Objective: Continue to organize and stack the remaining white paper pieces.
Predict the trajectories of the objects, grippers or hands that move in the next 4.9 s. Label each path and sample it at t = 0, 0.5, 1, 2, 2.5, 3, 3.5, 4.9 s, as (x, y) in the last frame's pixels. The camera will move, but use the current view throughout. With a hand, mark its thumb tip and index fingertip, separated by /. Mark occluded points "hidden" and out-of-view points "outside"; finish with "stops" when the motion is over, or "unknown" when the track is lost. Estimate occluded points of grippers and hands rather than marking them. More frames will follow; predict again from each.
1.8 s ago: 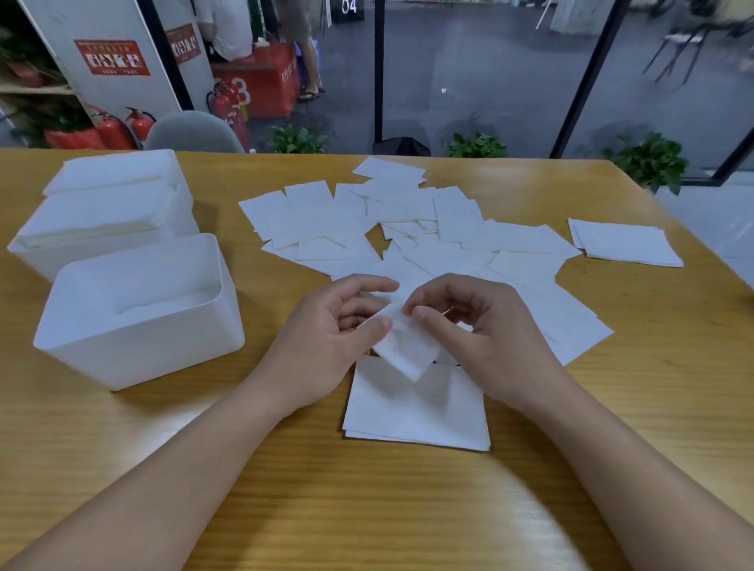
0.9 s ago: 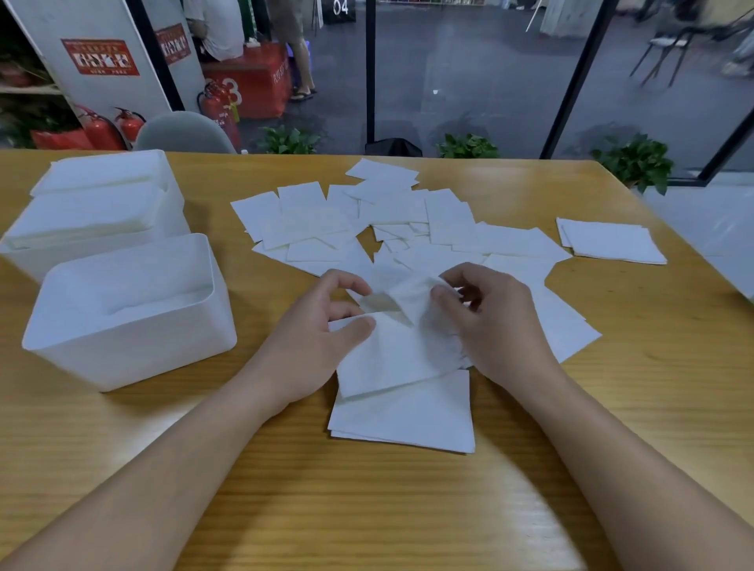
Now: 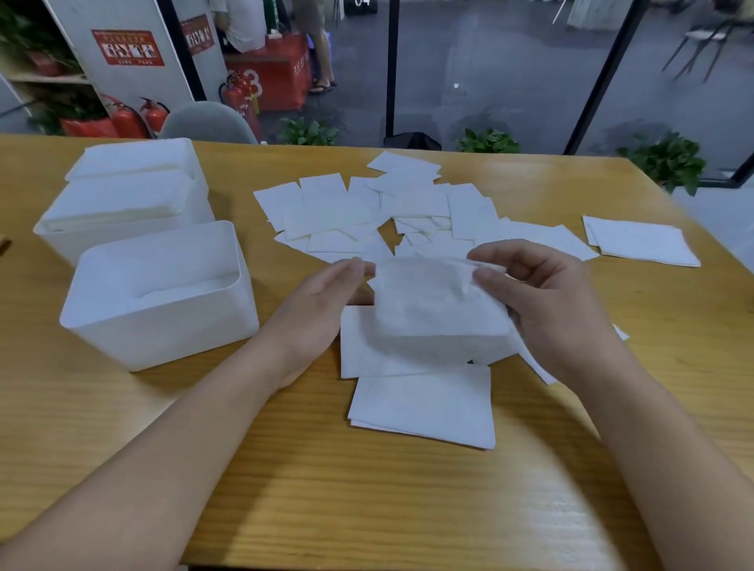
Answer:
white paper sheet: (439, 298) (400, 340) (412, 341) (427, 400) (427, 400) (427, 400) hidden hidden
white paper sheet: hidden hidden hidden (443, 316) (443, 330) (445, 339) (426, 395) hidden
white paper sheet: hidden hidden hidden hidden hidden hidden (433, 302) (423, 387)
left hand: (360, 258)/(385, 268) (373, 282)/(392, 289) (386, 302)/(405, 298) (418, 313)/(423, 315) (441, 331)/(440, 320) (399, 294)/(398, 302) (395, 348)/(385, 340) (396, 345)/(406, 334)
right hand: (482, 271)/(478, 259) (439, 311)/(433, 305) (440, 311)/(433, 280) (456, 321)/(457, 311) (465, 317)/(466, 324) (484, 302)/(476, 292) (474, 361)/(464, 344) (476, 365)/(464, 327)

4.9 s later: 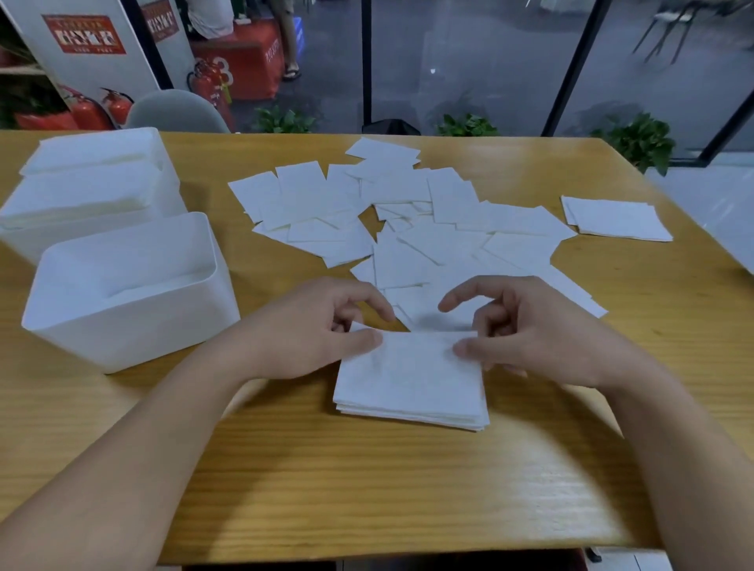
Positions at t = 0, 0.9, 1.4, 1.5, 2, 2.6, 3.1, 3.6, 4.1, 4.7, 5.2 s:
white paper sheet: (442, 308) (442, 305) (440, 306) (441, 307) (452, 286) (409, 374) (410, 377) (410, 377) hidden hidden hidden
white paper sheet: hidden hidden hidden hidden hidden (459, 309) (457, 303) (435, 314) (418, 319) (421, 376) (421, 376)
left hand: (382, 332)/(391, 320) (422, 287)/(412, 283) (426, 295)/(413, 286) (427, 293)/(415, 284) (422, 271)/(419, 278) (373, 327)/(369, 333) (382, 336)/(390, 330) (429, 297)/(423, 259) (389, 282)/(395, 276) (377, 308)/(378, 297) (402, 248)/(381, 233)
right hand: (462, 347)/(449, 310) (456, 317)/(456, 296) (458, 317)/(456, 291) (457, 316)/(456, 293) (470, 281)/(475, 229) (459, 344)/(444, 302) (464, 320)/(471, 323) (458, 289)/(440, 291) (460, 287)/(446, 281) (461, 300)/(466, 295) (449, 311)/(446, 299)

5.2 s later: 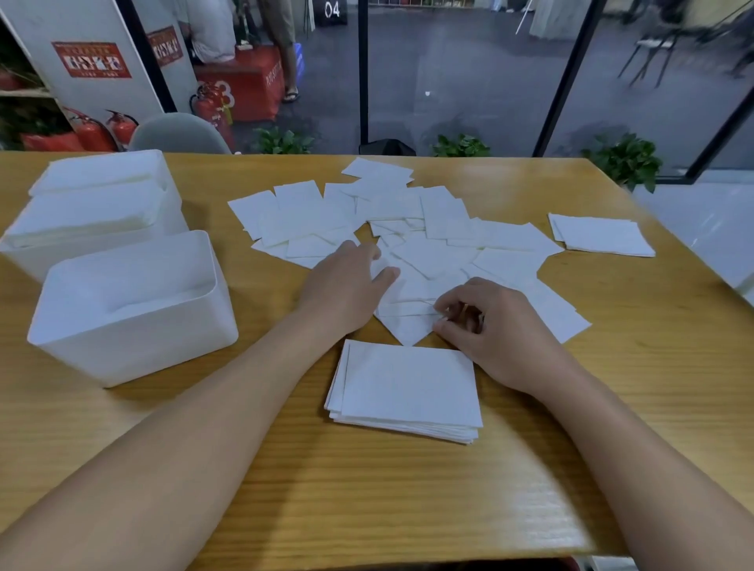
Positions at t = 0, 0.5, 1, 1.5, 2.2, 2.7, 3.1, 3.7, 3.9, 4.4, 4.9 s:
white paper sheet: (410, 283) (415, 280) (404, 322) (414, 380) (414, 380) (414, 380) (414, 380) hidden hidden hidden hidden
white paper sheet: hidden hidden hidden (433, 287) (427, 291) (402, 313) (406, 327) (413, 373) stops
left hand: (395, 264)/(375, 249) (392, 261)/(388, 261) (371, 276)/(375, 270) (380, 321)/(370, 317) (384, 307)/(391, 315) (392, 286)/(396, 251) (387, 298)/(409, 276) (388, 350)/(389, 340) (388, 324)/(387, 309) (394, 318)/(391, 288) (382, 303)/(390, 304)
right hand: (440, 325)/(437, 313) (455, 291)/(458, 260) (467, 302)/(450, 282) (453, 308)/(453, 299) (460, 298)/(458, 307) (428, 319)/(427, 325) (456, 296)/(452, 258) (447, 351)/(439, 322) (443, 316)/(439, 303) (426, 311)/(425, 307) (433, 304)/(426, 313)

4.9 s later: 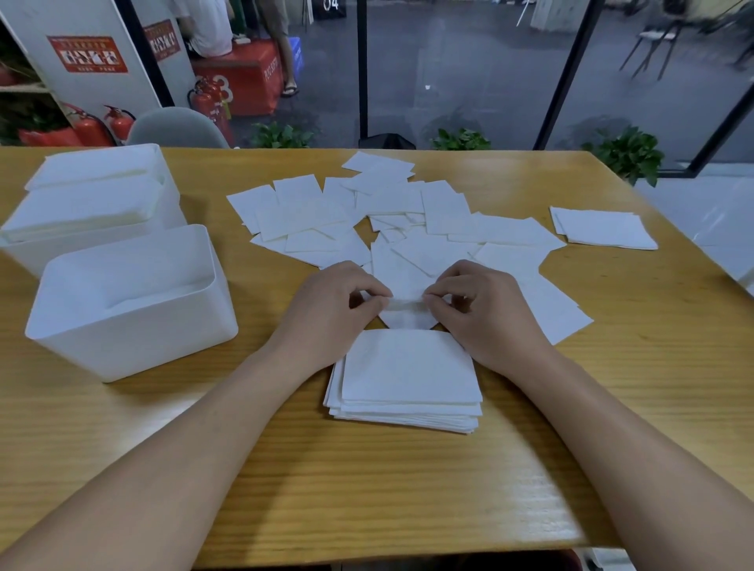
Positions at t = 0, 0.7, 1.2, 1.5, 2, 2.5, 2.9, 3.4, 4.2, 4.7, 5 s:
white paper sheet: (405, 285) (396, 284) (405, 281) (417, 281) (408, 356) (408, 363) (407, 366) (407, 366) hidden hidden hidden
white paper sheet: hidden hidden hidden hidden hidden (418, 301) (407, 287) (408, 286) (420, 368) hidden hidden
white paper sheet: hidden hidden hidden hidden hidden (383, 280) (385, 270) (388, 230) (361, 261) (422, 359) (410, 369)
left hand: (383, 297)/(391, 297) (372, 279)/(351, 245) (370, 277)/(371, 247) (384, 272)/(396, 240) (392, 326)/(398, 286) (390, 354)/(396, 338) (380, 258)/(375, 308) (377, 263)/(390, 246) (337, 250)/(364, 242) (395, 320)/(409, 314) (383, 349)/(375, 311)
right hand: (433, 298)/(426, 307) (423, 305)/(419, 309) (429, 293)/(426, 282) (467, 250)/(453, 226) (447, 337)/(431, 295) (441, 314)/(445, 312) (435, 296)/(444, 300) (444, 279)/(451, 239) (448, 343)/(444, 331) (459, 324)/(455, 291) (450, 339)/(460, 299)

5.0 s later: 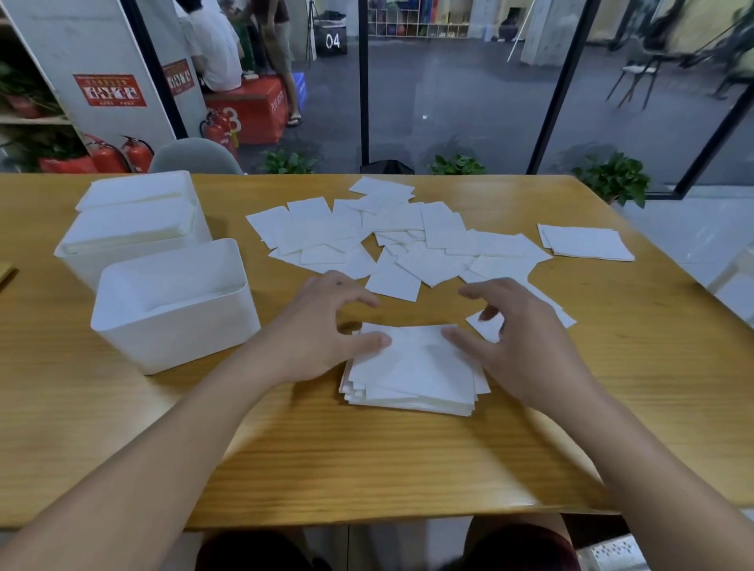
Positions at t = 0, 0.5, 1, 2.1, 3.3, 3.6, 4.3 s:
stack of white paper sheets: (412, 372) (419, 375) (416, 343) (395, 355) (375, 356) (370, 352) (367, 353)
left hand: (391, 340)/(383, 311) (401, 383)/(389, 299) (385, 354)/(376, 292) (379, 358)/(340, 282) (355, 364)/(318, 278) (350, 362)/(309, 277) (344, 360)/(311, 280)
right hand: (448, 333)/(457, 300) (425, 388)/(442, 369) (438, 352)/(447, 305) (429, 307)/(431, 294) (444, 292)/(411, 290) (458, 289)/(405, 288) (398, 367)/(417, 285)

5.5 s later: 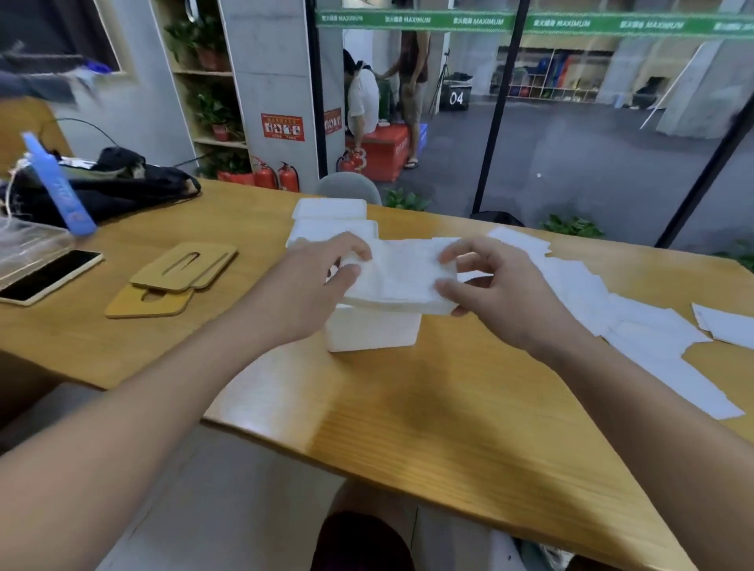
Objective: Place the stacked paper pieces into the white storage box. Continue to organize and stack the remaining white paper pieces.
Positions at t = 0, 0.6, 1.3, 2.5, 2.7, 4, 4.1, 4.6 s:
stack of white paper sheets: (395, 276) (375, 291) (372, 293) (359, 290) stops
white paper sheet: (705, 408) (705, 408) (705, 408) (705, 408) (684, 396) (647, 372) (642, 377) (642, 377)
white paper sheet: (683, 383) (683, 383) (683, 383) (683, 383) (678, 379) (652, 361) (649, 365) (604, 385)
left hand: (357, 264)/(374, 264) (357, 282)/(355, 278) (354, 293)/(349, 298) (500, 324)/(499, 310) (576, 382)/(578, 375) (588, 377)/(586, 360) (589, 361)/(585, 331) (585, 358)/(590, 343)
right hand: (441, 281)/(445, 264) (395, 289)/(396, 280) (383, 296)/(397, 281) (511, 334)/(514, 321) (627, 391)/(634, 379) (670, 384)/(675, 379) (680, 376)/(684, 371) (641, 386)/(652, 369)

